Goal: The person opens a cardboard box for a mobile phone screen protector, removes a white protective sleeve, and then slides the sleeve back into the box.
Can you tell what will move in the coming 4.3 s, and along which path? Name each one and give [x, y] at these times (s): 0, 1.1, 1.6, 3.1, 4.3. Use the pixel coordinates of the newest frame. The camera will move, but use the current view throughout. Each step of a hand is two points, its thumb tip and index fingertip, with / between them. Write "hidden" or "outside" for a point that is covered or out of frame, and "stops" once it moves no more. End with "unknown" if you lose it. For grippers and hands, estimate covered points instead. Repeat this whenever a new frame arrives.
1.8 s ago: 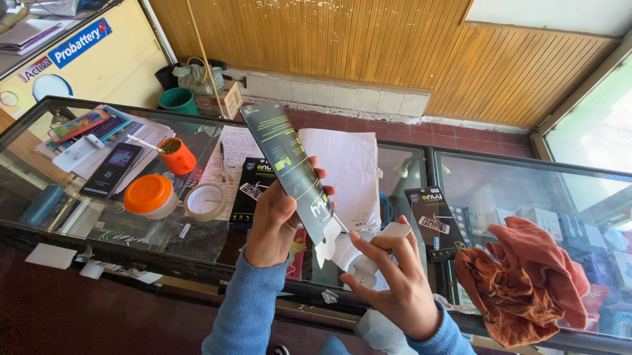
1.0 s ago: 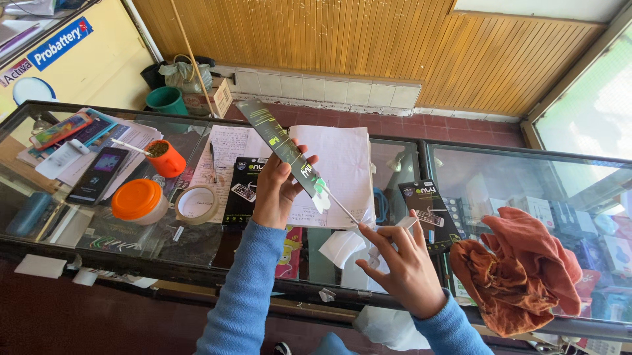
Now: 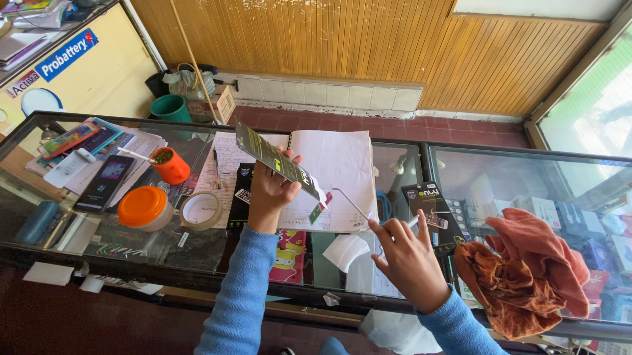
black cardboard screen protector box: [279, 163] [269, 179] [277, 202] [285, 218] [285, 218]
white protective sleeve: [345, 251] [345, 251] [347, 249] [358, 234] [378, 231]
clear glass screen protector with white label: [370, 217] [344, 181] stops
left hand: [295, 182]/[281, 150] [228, 171]/[282, 157] [275, 213]/[291, 194] [344, 239]/[344, 235] [328, 238]/[325, 239]
right hand: [373, 257]/[372, 220] [337, 208]/[348, 177] [370, 252]/[370, 243] [385, 243]/[383, 240] [426, 241]/[428, 242]

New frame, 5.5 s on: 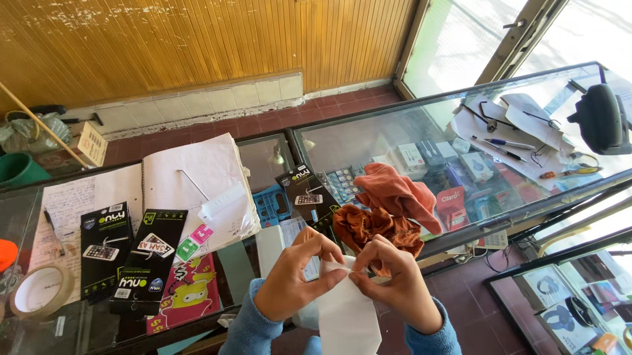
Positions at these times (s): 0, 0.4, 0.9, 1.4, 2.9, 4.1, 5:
white protective sleeve: [348, 311] [318, 312] [297, 310] [285, 316] [258, 271] [258, 294] [262, 288]
clear glass screen protector with blue tab: [316, 199] [316, 199] [316, 199] [319, 194] [291, 201] [260, 225] [270, 220]
left hand: [345, 272]/[341, 264] [321, 274]/[314, 259] [290, 284]/[284, 282] [282, 293]/[274, 293] [251, 277]/[255, 271] [261, 278]/[267, 274] [259, 271]/[260, 262]
right hand: [350, 271]/[356, 270] [324, 274]/[329, 273] [313, 213]/[326, 204] [295, 207]/[322, 177] [303, 217]/[295, 185] [270, 253]/[250, 259] [299, 200]/[293, 196]

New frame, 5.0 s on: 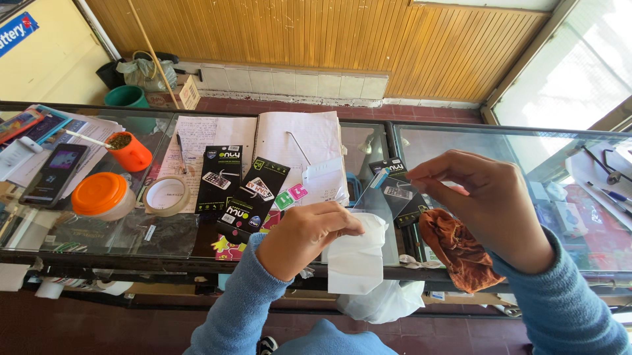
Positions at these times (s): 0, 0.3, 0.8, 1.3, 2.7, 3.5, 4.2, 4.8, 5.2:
black cardboard screen protector box: [253, 198] [253, 198] [253, 198] [253, 198] [253, 198] [257, 195] [260, 198] [242, 213] [279, 186]
white protective sleeve: [355, 253] [354, 258] [358, 258] [356, 268] [370, 252] [400, 177] [391, 190] stops
clear glass screen protector with blue tab: [385, 195] [384, 207] [372, 219] hidden hidden hidden hidden hidden hidden
left hand: [355, 238]/[361, 230] [357, 235]/[363, 229] [356, 226]/[362, 221] [357, 214]/[358, 206] [372, 241]/[367, 244] [276, 224]/[238, 192] [269, 224]/[237, 184] [242, 215]/[256, 190] [273, 238]/[198, 193]
right hand: [420, 185]/[415, 179] [407, 189]/[396, 189] [382, 213]/[376, 216] [374, 237]/[372, 221] [372, 253]/[387, 242] [418, 188]/[416, 190] [358, 219]/[353, 199] [302, 227]/[266, 175] [308, 232]/[322, 172]

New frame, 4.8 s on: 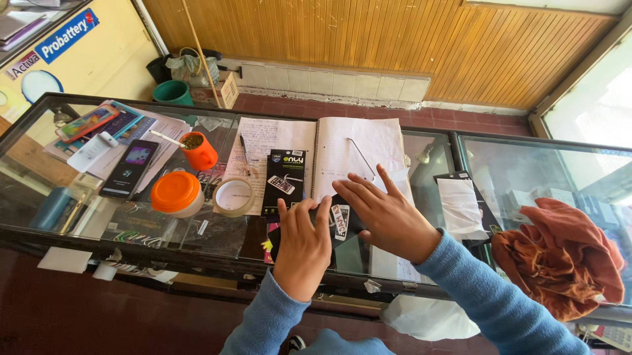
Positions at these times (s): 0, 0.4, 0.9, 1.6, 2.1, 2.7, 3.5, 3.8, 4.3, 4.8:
black cardboard screen protector box: [318, 223] [363, 199] [463, 253] [527, 308] [498, 304] [371, 244] [352, 228] [362, 237] [382, 238] [372, 234]
white protective sleeve: [460, 208] [460, 208] [460, 208] [460, 208] [460, 208] [449, 206] [475, 200] [447, 211] [452, 219] [437, 211]
left hand: [309, 222]/[328, 199] [358, 254]/[291, 205] [424, 286]/[420, 207] [501, 296]/[485, 254] [471, 298]/[446, 257] [366, 255]/[329, 221] [368, 242]/[339, 202] [380, 247]/[358, 205] [398, 254]/[381, 209] [391, 248]/[372, 206]
right hand: [363, 238]/[336, 183] [376, 246]/[397, 186] [426, 303]/[453, 235] [543, 286]/[533, 274] [539, 273]/[530, 266] [446, 203]/[479, 202] [496, 200]/[502, 189] [471, 207]/[469, 195] [446, 214]/[446, 193] [452, 214]/[464, 211]

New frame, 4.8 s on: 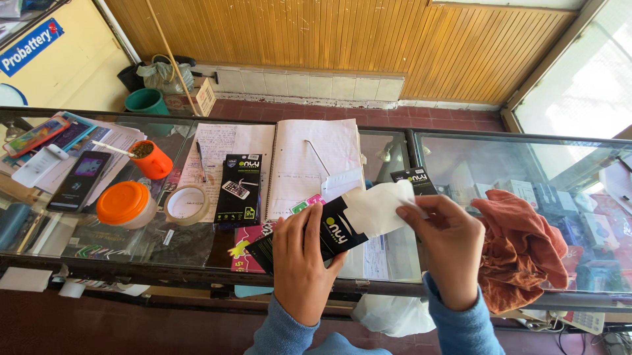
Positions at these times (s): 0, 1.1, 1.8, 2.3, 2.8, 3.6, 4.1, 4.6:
black cardboard screen protector box: [308, 235] [311, 238] [305, 251] [296, 260] [291, 239] [292, 242] [297, 238] [300, 238]
green and pink wipe packets: [307, 204] [307, 204] [307, 204] [310, 216] [384, 203] [332, 226] hidden hidden
left hand: [345, 247]/[318, 207] [343, 252]/[318, 212] [321, 274]/[290, 231] [317, 292]/[276, 231] [317, 253]/[276, 222] [327, 247]/[290, 220] [331, 245]/[295, 217] [331, 240]/[297, 217]
right hand: [399, 210]/[410, 206] [355, 236]/[349, 233] [345, 219]/[340, 214] [318, 228]/[316, 208] [378, 211]/[411, 199] [332, 232]/[346, 231] [338, 229]/[336, 225] [332, 238]/[335, 229]

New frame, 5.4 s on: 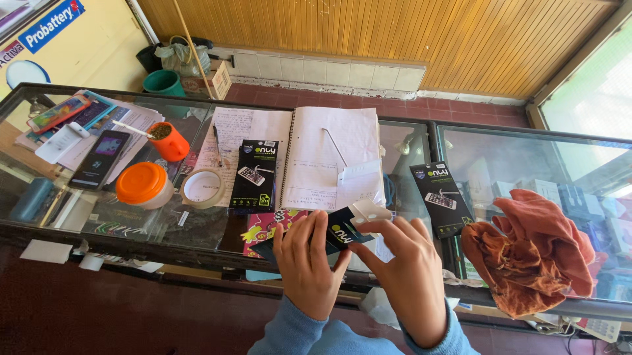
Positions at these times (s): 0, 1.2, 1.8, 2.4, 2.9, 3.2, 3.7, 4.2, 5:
black cardboard screen protector box: [321, 235] [332, 238] [341, 237] [346, 237] [341, 238] [344, 239] [349, 240] [353, 243] [356, 237]
left hand: [352, 241]/[321, 215] [363, 243]/[339, 221] [365, 250]/[343, 219] [371, 250]/[351, 218] [376, 255]/[357, 216] [379, 254]/[365, 217] [380, 258]/[367, 220] [385, 259]/[368, 230] [380, 257]/[354, 204]
right hand: [354, 245]/[360, 226] [369, 246]/[372, 236] [367, 254]/[366, 242] [374, 252]/[370, 234] [399, 234]/[399, 228] [383, 238]/[388, 225] [382, 236]/[389, 229] [383, 242]/[401, 231] [411, 247]/[382, 225]

